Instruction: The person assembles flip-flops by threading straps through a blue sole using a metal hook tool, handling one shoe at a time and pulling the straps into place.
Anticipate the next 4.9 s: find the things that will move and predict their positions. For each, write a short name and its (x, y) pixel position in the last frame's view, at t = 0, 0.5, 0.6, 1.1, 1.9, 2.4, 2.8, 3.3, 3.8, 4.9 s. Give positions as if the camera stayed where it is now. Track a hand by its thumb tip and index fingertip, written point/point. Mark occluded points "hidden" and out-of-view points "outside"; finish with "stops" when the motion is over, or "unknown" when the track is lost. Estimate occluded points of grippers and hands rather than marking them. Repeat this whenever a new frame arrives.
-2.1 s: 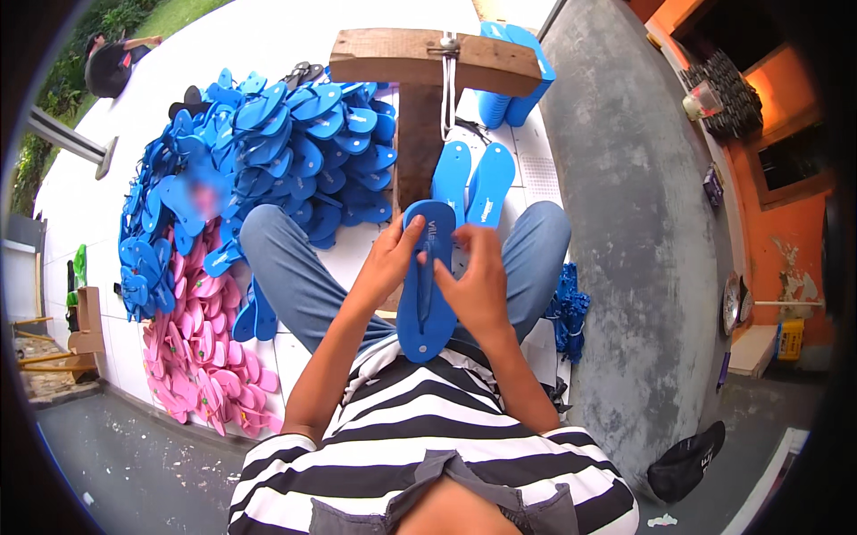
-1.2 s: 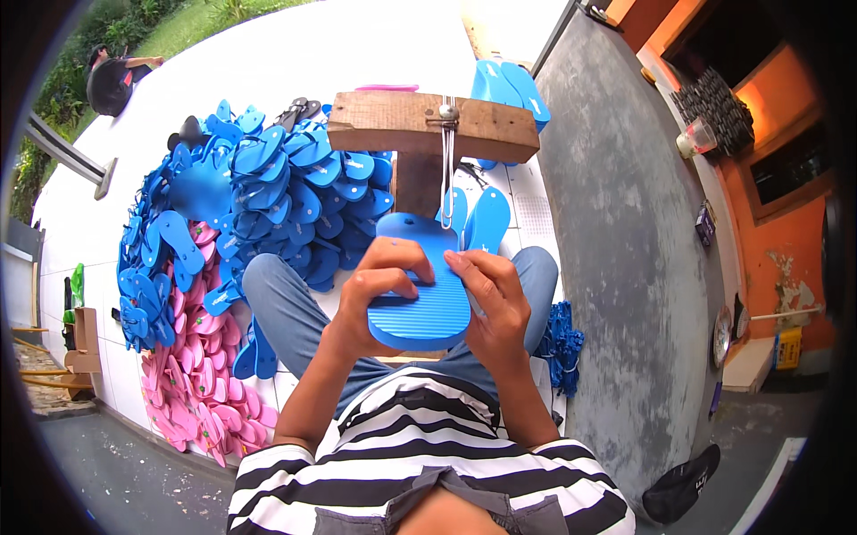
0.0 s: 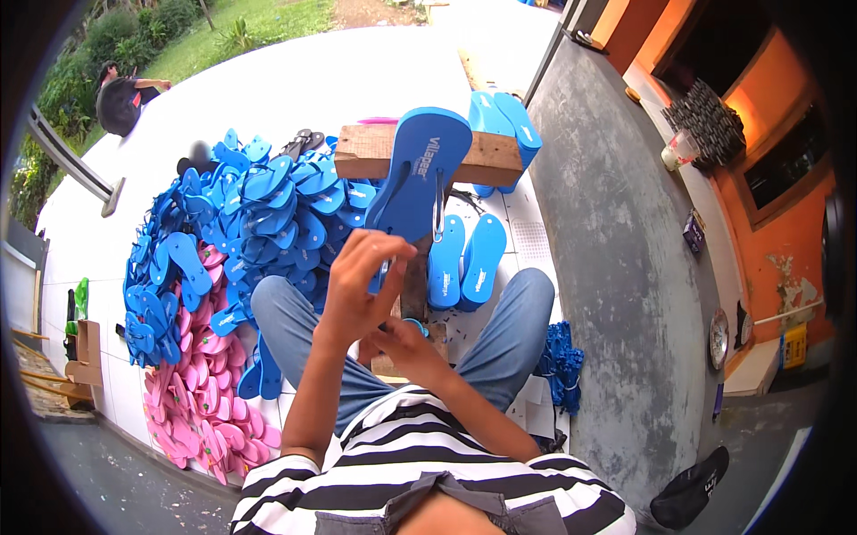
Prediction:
blue flip-flop with strap: (412, 187) (412, 187) (414, 184) (414, 187) (419, 215) (427, 367) (421, 351) (405, 324) (458, 322) (483, 259)
blue flip-flop with strap: hidden hidden hidden hidden (514, 297) (514, 297) (514, 297) (514, 297) (524, 300) (494, 251)
left hand: (400, 263)/(408, 253) (449, 290)/(446, 281) (448, 288)/(445, 279) (402, 149)/(383, 120) (424, 182)/(413, 171) (439, 418)/(420, 368) (433, 389)/(417, 372) (399, 322)/(383, 309) (421, 352)/(423, 337) (454, 269)/(468, 277)
right hand: (366, 331)/(360, 334) (466, 255)/(461, 244) (441, 257)/(443, 242) (455, 238)/(440, 265) (461, 188)/(435, 176) (431, 362)/(435, 335) (416, 351)/(434, 320) (433, 319)/(431, 309) (485, 320)/(522, 318) (457, 316)/(503, 288)

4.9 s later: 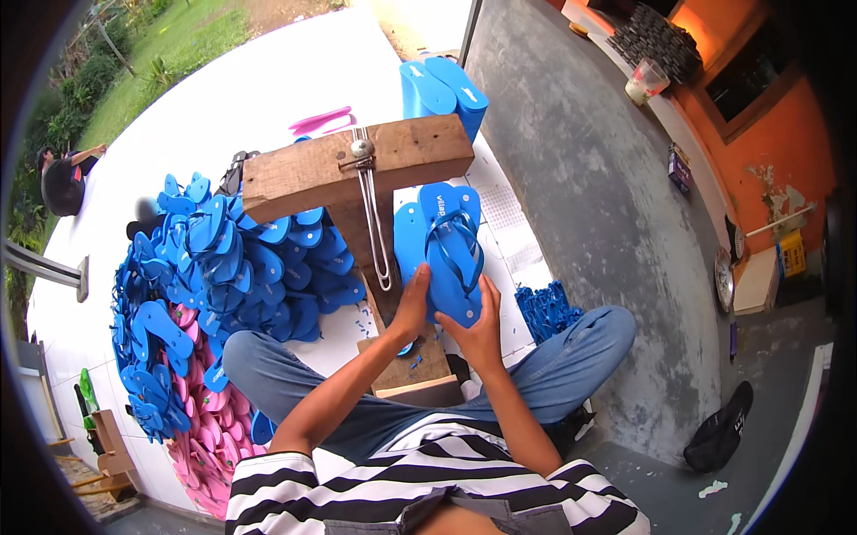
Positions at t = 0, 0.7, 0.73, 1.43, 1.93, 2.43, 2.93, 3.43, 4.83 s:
blue flip-flop with strap: (453, 251) (461, 246) (462, 247) (470, 267) (350, 326) (198, 342) stops
blue flip-flop with strap: (462, 241) (473, 244) (473, 244) (496, 291) (320, 334) hidden hidden hidden hidden
blue flip-flop sole: (410, 241) (410, 241) (410, 241) (410, 241) (410, 241) (410, 241) (410, 241) (414, 255) (353, 219)
left hand: (424, 265)/(443, 267) (436, 284)/(437, 280) (436, 286)/(438, 282) (460, 315)/(460, 294) (386, 349)/(376, 331) (415, 353)/(412, 333) (415, 337)/(401, 327) (407, 291)/(394, 279) (366, 223)/(309, 194)
right hand: (441, 316)/(482, 273) (444, 304)/(481, 275) (443, 307)/(480, 277) (472, 335)/(499, 312) (406, 350)/(402, 323) (270, 318)/(275, 297) (411, 293)/(434, 263) (420, 282)/(429, 271) (393, 237)/(427, 182)

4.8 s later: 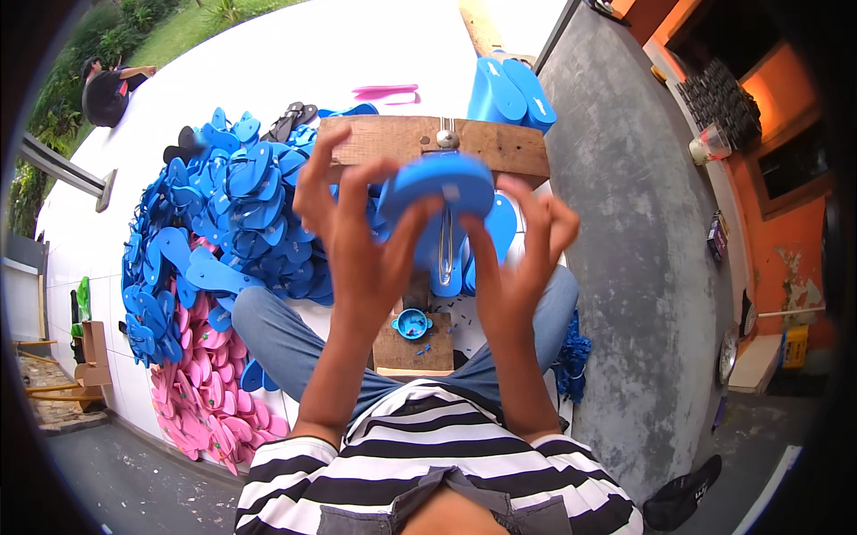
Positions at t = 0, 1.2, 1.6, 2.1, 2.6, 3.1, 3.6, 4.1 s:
blue flip-flop sole: (437, 207) (439, 187) stops
blue flip-flop sole: (495, 230) (458, 309) (443, 297) (455, 283) (452, 268) (446, 257) (450, 260) (443, 204)
left hand: (434, 210)/(387, 168) (455, 341)/(453, 309) (427, 314)/(426, 292) (437, 281)/(422, 234) (438, 288)/(424, 256) (429, 257)/(416, 219) (430, 280)/(415, 250) (430, 177)/(391, 159)
right hand: (455, 230)/(502, 188) (448, 336)/(509, 303) (454, 311)/(478, 295) (460, 296)/(498, 242) (460, 289)/(487, 261) (461, 276)/(486, 233) (465, 282)/(488, 253) (466, 204)/(523, 172)

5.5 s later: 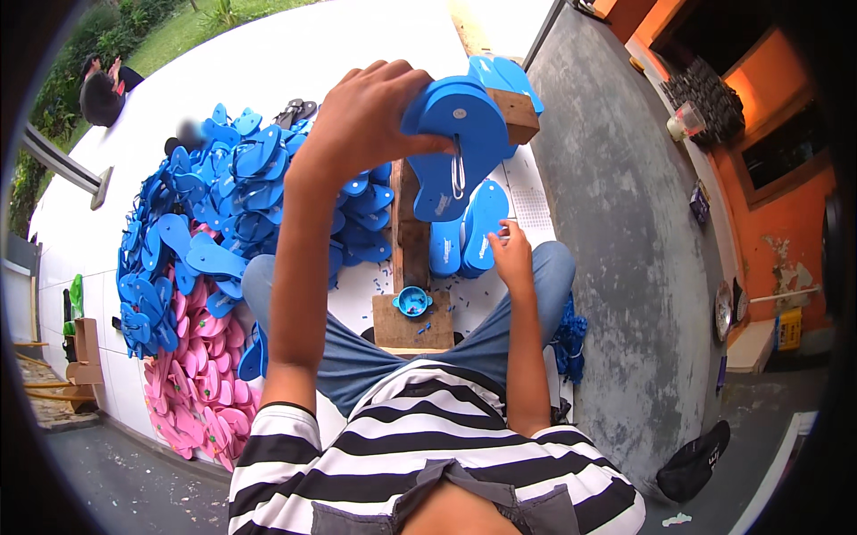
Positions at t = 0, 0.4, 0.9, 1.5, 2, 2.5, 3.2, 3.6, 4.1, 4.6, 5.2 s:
bundle of blue straps: hidden hidden hidden hidden (544, 301) (544, 301) (528, 285) (496, 266) (489, 260) (483, 257) (481, 271)
white string tie: hidden hidden hidden hidden hidden hidden hidden (495, 264) (489, 258) (496, 245) (491, 266)
left hand: (435, 143)/(428, 84) (436, 151)/(426, 80) (445, 146)/(427, 61) (455, 149)/(428, 75) (449, 166)/(419, 115) (506, 305)/(508, 298) (539, 277)/(532, 264) (477, 235)/(499, 241) (475, 234)/(493, 233) (498, 262)/(484, 237) (482, 253)/(491, 248)
right hand: (488, 235)/(498, 227) (447, 273)/(452, 276) (425, 278)/(431, 285) (552, 273)/(551, 270) (580, 323)/(583, 328) (553, 336)/(563, 343) (573, 247)/(569, 261) (505, 264)/(512, 264) (497, 264)/(496, 250) (517, 239)/(513, 240) (509, 244)/(504, 245)

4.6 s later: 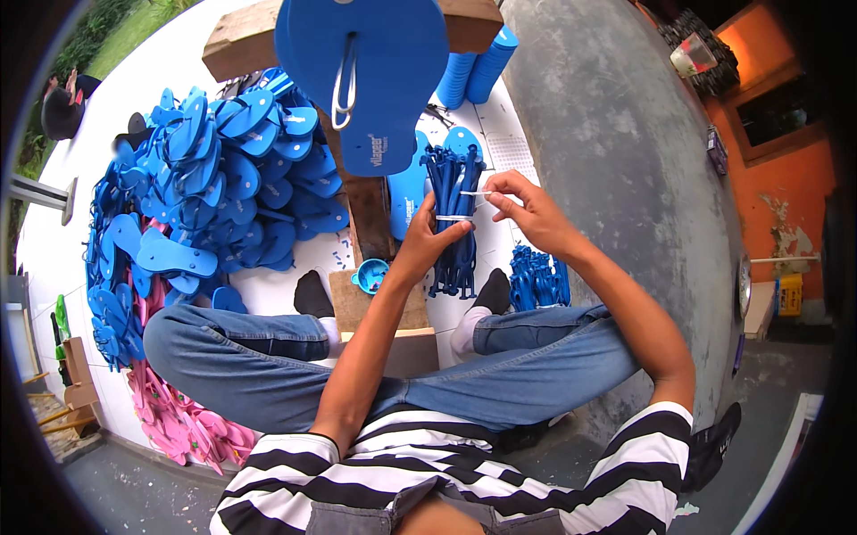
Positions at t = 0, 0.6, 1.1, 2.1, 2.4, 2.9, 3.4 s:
bundle of blue straps: (453, 219) (452, 236) (468, 243) (456, 243) (493, 246) (466, 266) (458, 263)
white string tie: (466, 203) (461, 231) (471, 237) (560, 216) (588, 215) hidden hidden
left hand: (470, 225)/(454, 194) (449, 215)/(463, 208) (463, 214)/(473, 219) (454, 210)/(476, 212) (488, 273)/(481, 219) (427, 280)/(422, 267) (525, 332)/(535, 313)
right hand: (493, 195)/(488, 196) (481, 201)/(476, 204) (478, 232)/(478, 242) (566, 204)/(573, 202) (594, 174)/(602, 173) (491, 250)/(502, 243) (477, 280)/(472, 270)

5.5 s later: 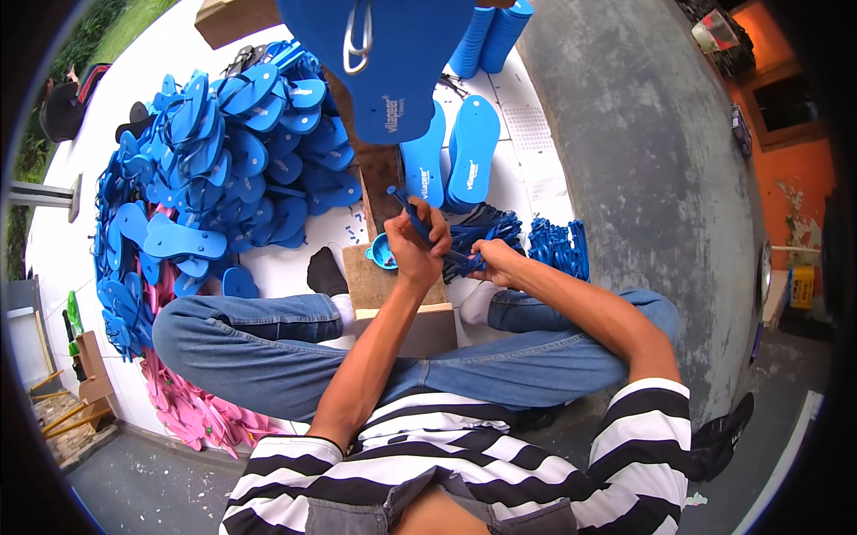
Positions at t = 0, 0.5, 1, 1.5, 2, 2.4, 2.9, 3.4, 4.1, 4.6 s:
blue flip-flop strap: (426, 230) (431, 236) (429, 238) (488, 263) (440, 254) (414, 250) (371, 233) (361, 245) (393, 255) hidden
blue flip-flop strap: (431, 237) (437, 247) (426, 248) (367, 289) (399, 299) (410, 320) (410, 320) (410, 320) (410, 320) (416, 299)
left hand: (403, 210)/(421, 218) (406, 192)/(427, 194) (415, 194)/(436, 197) (356, 265)/(377, 290) (414, 281)/(417, 287) (412, 261)/(425, 262) (384, 233)/(380, 242) (369, 235)/(371, 235) (381, 286)/(376, 280) (391, 317)/(388, 300)
right hand: (469, 245)/(468, 251) (499, 212)/(509, 225) (438, 206)/(440, 212) (455, 244)/(474, 252) (429, 213)/(421, 230) (413, 197)/(406, 211) (388, 282)/(389, 281) (382, 274)/(374, 276) (450, 297)/(455, 275) (451, 288)/(455, 282)

